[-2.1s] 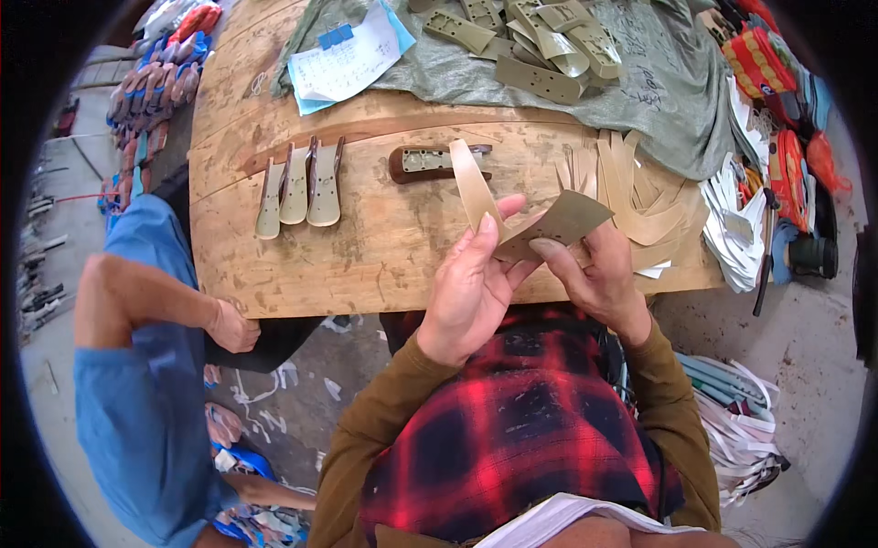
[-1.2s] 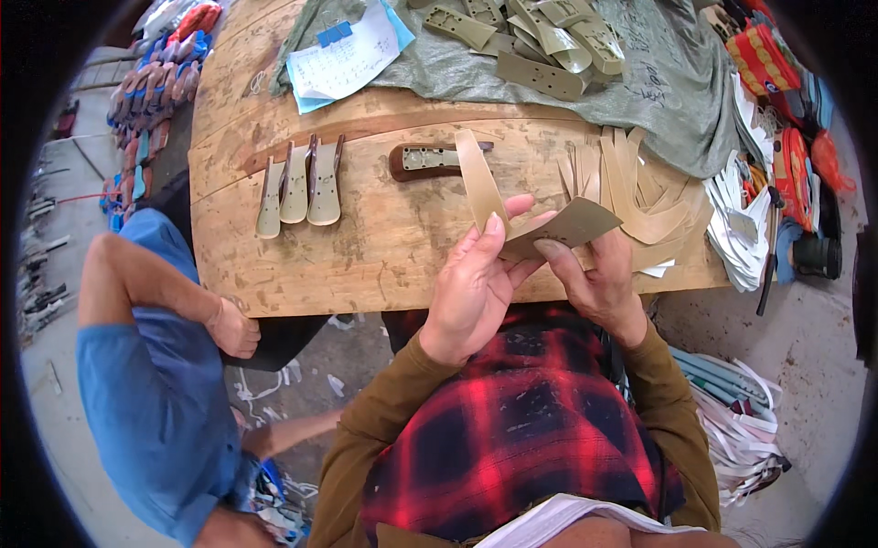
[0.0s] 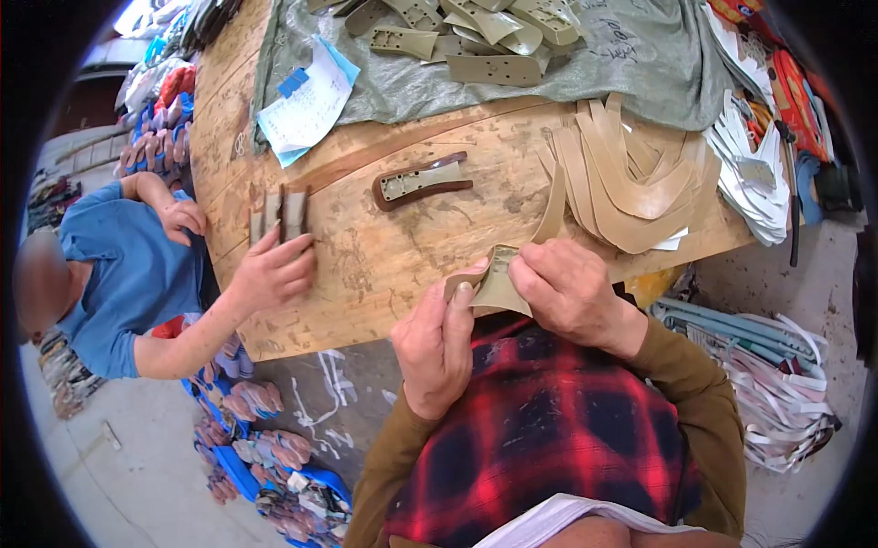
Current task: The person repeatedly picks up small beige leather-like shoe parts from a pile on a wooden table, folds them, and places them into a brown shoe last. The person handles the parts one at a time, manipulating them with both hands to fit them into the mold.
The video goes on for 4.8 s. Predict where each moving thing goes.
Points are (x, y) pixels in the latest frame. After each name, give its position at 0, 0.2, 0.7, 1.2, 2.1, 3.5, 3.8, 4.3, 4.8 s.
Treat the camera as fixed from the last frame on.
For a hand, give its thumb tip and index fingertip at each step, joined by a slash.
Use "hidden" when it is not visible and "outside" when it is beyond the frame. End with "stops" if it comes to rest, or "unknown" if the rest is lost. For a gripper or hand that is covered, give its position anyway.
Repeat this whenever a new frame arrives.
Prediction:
olive perforated shoe plate: (499, 281) (496, 279) (496, 277) (500, 292) (482, 293) (510, 277) (484, 266) (291, 249) (291, 249)
curved tan and brown leather strip: (546, 226) (550, 226) (554, 232) (543, 230) (521, 227) (489, 259) (470, 234) (276, 248) (276, 248)
brown leather-wrapped shoe piece: (418, 182) (418, 182) (418, 182) (418, 182) (418, 182) (418, 182) (418, 182) (429, 174) (296, 197)
curved tan and brown leather strip: hidden hidden hidden hidden hidden hidden (638, 210) (638, 210) (595, 149)
left hand: (462, 291)/(471, 264) (461, 295)/(472, 263) (476, 291)/(485, 256) (483, 255)/(487, 251) (479, 294)/(464, 281) (515, 281)/(517, 262) (464, 270)/(459, 250) (422, 194)/(405, 165) (511, 247)/(538, 222)
right hand: (523, 287)/(518, 269) (528, 281)/(516, 265) (514, 291)/(508, 271) (503, 314)/(490, 283) (503, 242)/(488, 239) (510, 243)/(521, 265) (531, 208)/(532, 243) (645, 225)/(643, 192) (616, 197)/(614, 181)

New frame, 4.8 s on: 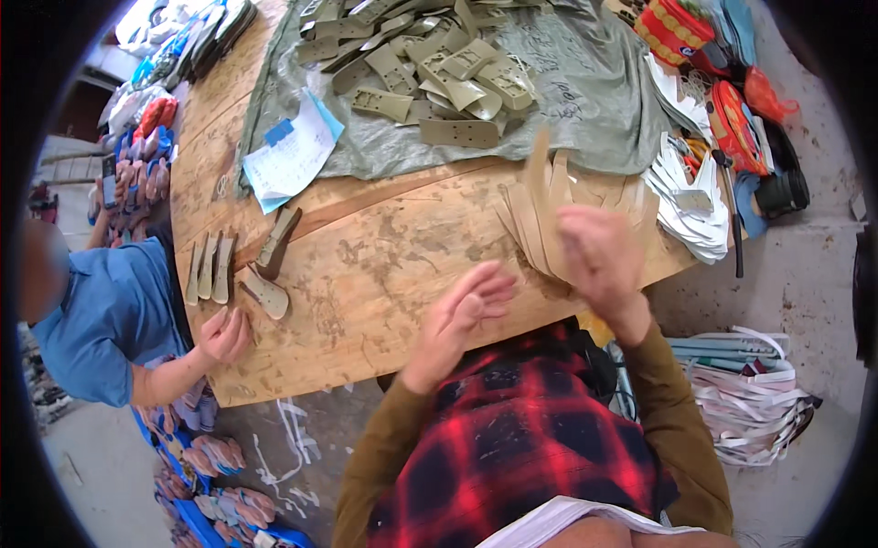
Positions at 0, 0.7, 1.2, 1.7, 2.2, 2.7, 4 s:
olive perforated shoe plate: (460, 133) (460, 133) (460, 133) (511, 110) (495, 269) (496, 275) (469, 308)
curved tan and brown leather strip: (546, 199) (460, 273) (387, 304) (425, 292) (425, 268) (431, 271) (501, 263)
left hand: (476, 286)/(498, 265) (416, 290)/(427, 299) (362, 300)/(382, 277) (389, 286)/(421, 260) (431, 287)/(459, 257) (439, 289)/(469, 260) (442, 328)/(447, 298)
right hand: (565, 237)/(562, 224) (477, 255)/(469, 241) (565, 184)/(561, 163) (527, 131)/(529, 123) (495, 290)/(482, 260) (494, 296)/(477, 264) (488, 318)/(485, 301)

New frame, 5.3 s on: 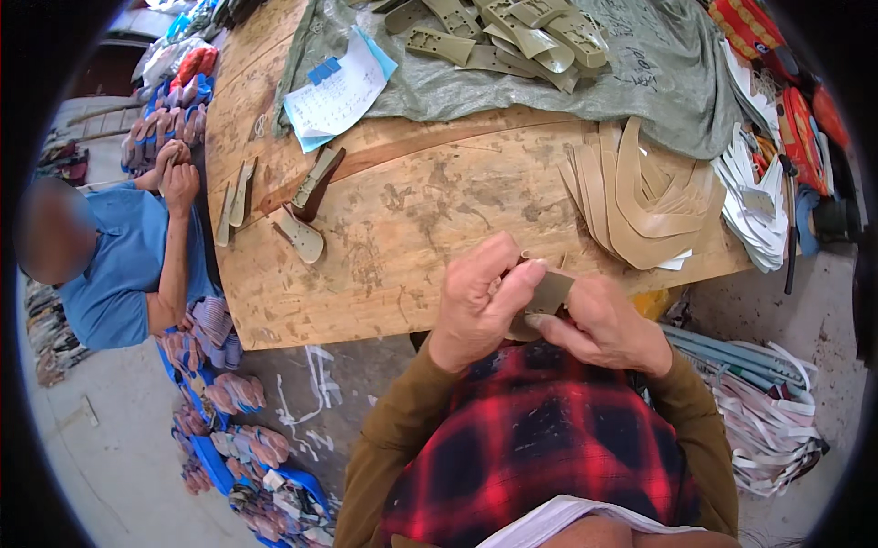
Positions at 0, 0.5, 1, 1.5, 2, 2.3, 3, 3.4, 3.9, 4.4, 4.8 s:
olive perforated shoe plate: (542, 299) (547, 279) (513, 279) (509, 293) (522, 264) (515, 256) (541, 309) (349, 208) (317, 201) stops
curved tan and brown leather strip: hidden (536, 252) (528, 224) (548, 238) (545, 240) (521, 243) (518, 282) (364, 218) (324, 238) stops
olive perforated shoe plate: (539, 10) (539, 10) (539, 10) (539, 10) (539, 10) (539, 10) (539, 10) (539, 10) (539, 10) (547, 11) (615, 140)
curved tan and brown leather strip: hidden hidden hidden hidden hidden (655, 226) (655, 226) (655, 226) (554, 210) (453, 234) (487, 247)
left hand: (537, 266)/(524, 277) (521, 260)/(530, 276) (511, 280)/(515, 237) (506, 285)/(494, 274) (507, 261)/(499, 257) (503, 258)/(500, 252) (555, 310)/(562, 309) (356, 229)/(326, 206) (561, 233)/(576, 224) (443, 228)/(467, 203) (463, 229)/(497, 204)
right hand: (548, 323)/(525, 281) (553, 300)/(543, 262) (541, 292)/(548, 230) (532, 251)/(520, 244) (547, 245)/(530, 242) (593, 238)/(559, 231) (559, 243)/(556, 262) (647, 209)/(655, 197) (588, 239)/(595, 231) (547, 14)/outside (616, 154)/(596, 125)

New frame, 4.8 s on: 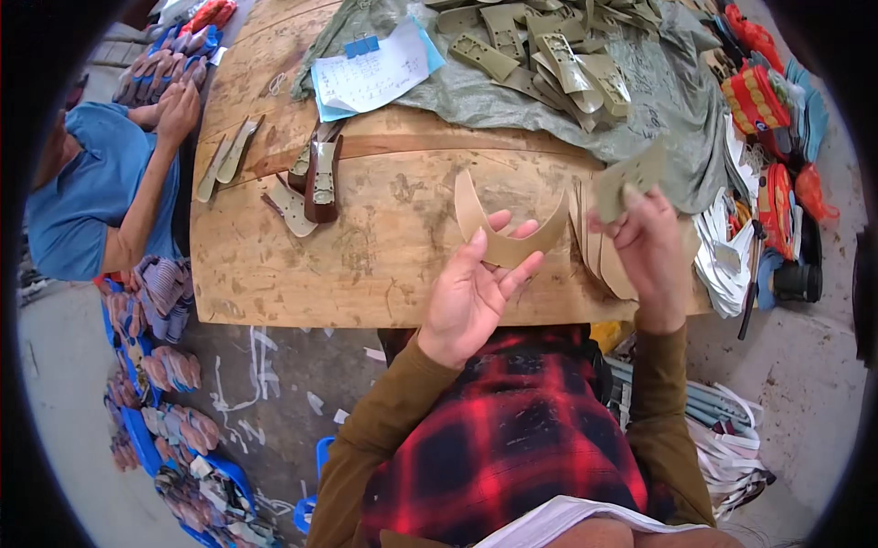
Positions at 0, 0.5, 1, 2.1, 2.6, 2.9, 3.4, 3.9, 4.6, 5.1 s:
olive perforated shoe plate: (630, 181) (562, 242) (559, 244) (527, 287) (546, 282) (542, 289) (524, 278) (506, 291) (535, 281) (539, 270)
curved tan and brown leather strip: (508, 251) (489, 226) (494, 227) (589, 240) (559, 251) (540, 258) (508, 256) (530, 236) (573, 253) (557, 253)
left hand: (477, 231)/(510, 214) (491, 241)/(523, 223) (494, 242)/(527, 226) (500, 285)/(512, 258) (529, 288)/(540, 259) (530, 275)/(534, 267) (509, 286)/(512, 288) (504, 288)/(508, 270) (514, 271)/(521, 266) (514, 264)/(524, 252)
right hand: (630, 193)/(616, 164) (548, 259)/(554, 224) (546, 262)/(548, 224) (540, 293)/(546, 273) (535, 300)/(543, 277) (531, 313)/(528, 278) (534, 300)/(544, 279) (549, 269)/(538, 256) (558, 254)/(545, 242) (588, 263)/(561, 253)

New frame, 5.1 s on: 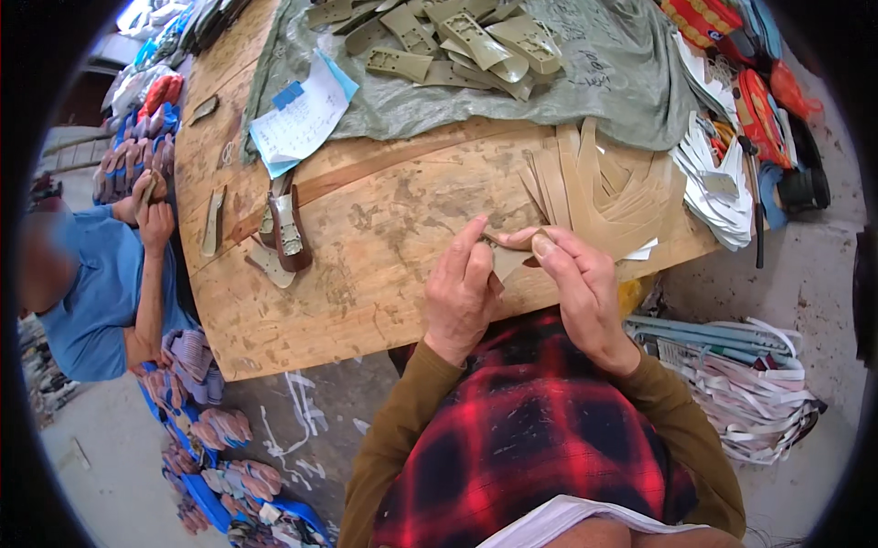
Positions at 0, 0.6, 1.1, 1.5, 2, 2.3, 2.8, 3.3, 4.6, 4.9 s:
olive perforated shoe plate: (505, 260) (517, 296) (308, 227) stops
curved tan and brown leather strip: (514, 240) (491, 276) (308, 197) stops
olive perforated shoe plate: (475, 40) (475, 40) (475, 40) (475, 40) (475, 40) (465, 38) (500, 158) (535, 204) (520, 292) (512, 282)
curved tan and brown leather strip: hidden (611, 220) (611, 220) (611, 208) (505, 223) (371, 243) (403, 243) (441, 271) (452, 250) (544, 227)
left hand: (485, 259)/(486, 246) (525, 299)/(529, 283) (281, 264)/(259, 235) (569, 274)/(570, 255) (481, 229)/(498, 216) (381, 249)/(391, 220) (377, 241)/(403, 214) (422, 250)/(458, 225) (465, 252)/(463, 251) (482, 269)/(483, 250)
right hand: (545, 243)/(517, 239) (522, 242)/(527, 257) (599, 244)/(610, 235) (614, 235)/(621, 228) (568, 197)/(568, 176) (510, 51)/(480, 30) (514, 160)/(515, 150) (533, 228)/(528, 192) (531, 293)/(529, 274) (529, 286)/(525, 269)

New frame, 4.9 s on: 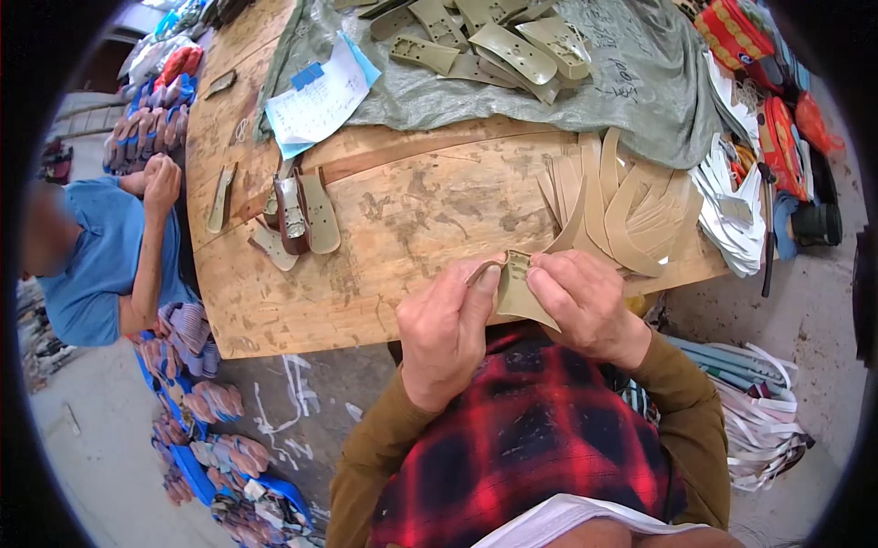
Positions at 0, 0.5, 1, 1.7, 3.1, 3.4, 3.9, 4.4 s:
olive perforated shoe plate: (520, 290) (512, 282) (505, 276) (508, 277) (510, 277) (513, 271) (503, 269) (516, 308)
curved tan and brown leather strip: (560, 240) (559, 239) (559, 233) (490, 254) (532, 245) (541, 250) (475, 256) (494, 281)
left hand: (491, 274)/(493, 255) (476, 294)/(491, 260) (476, 269)/(498, 251) (470, 241)/(491, 254) (486, 274)/(485, 268) (495, 267)/(491, 263) (513, 277)/(516, 262) (530, 313)/(543, 299)
right hand: (536, 294)/(534, 277) (527, 292)/(527, 272) (521, 292)/(520, 269) (516, 301)/(503, 258) (525, 252)/(514, 247) (550, 251)/(521, 250) (530, 249)/(521, 262) (540, 234)/(543, 271)

